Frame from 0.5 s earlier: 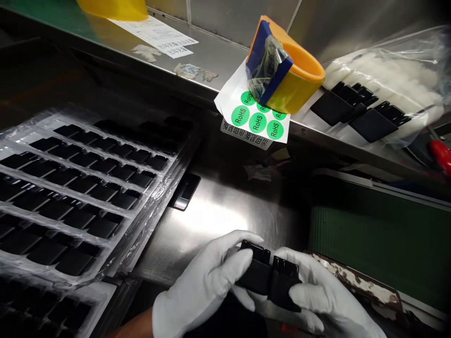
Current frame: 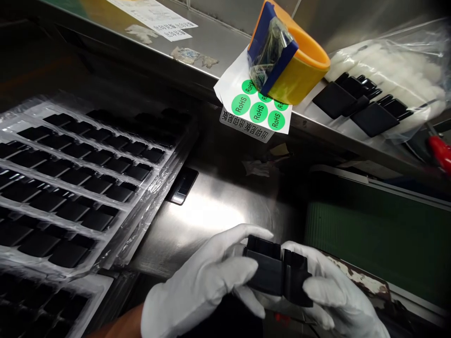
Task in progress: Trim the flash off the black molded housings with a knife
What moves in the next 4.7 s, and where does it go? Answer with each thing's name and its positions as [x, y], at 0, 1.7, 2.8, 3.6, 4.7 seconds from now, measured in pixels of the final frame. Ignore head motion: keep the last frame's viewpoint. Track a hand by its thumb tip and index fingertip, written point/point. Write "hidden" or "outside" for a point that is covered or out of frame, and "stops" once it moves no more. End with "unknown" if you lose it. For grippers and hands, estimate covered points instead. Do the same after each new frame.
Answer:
black molded housing: [264, 266] [266, 258] [237, 264] outside outside
black molded housing: [297, 278] [321, 277] [244, 251] hidden hidden
slim metal trimming knife: hidden hidden [279, 282] outside outside
left hand: [266, 273]/[278, 248] [273, 247]/[302, 210] [238, 249]/[245, 251] outside outside
right hand: [302, 288]/[286, 283] [332, 298]/[328, 254] [256, 263]/[257, 248] outside outside

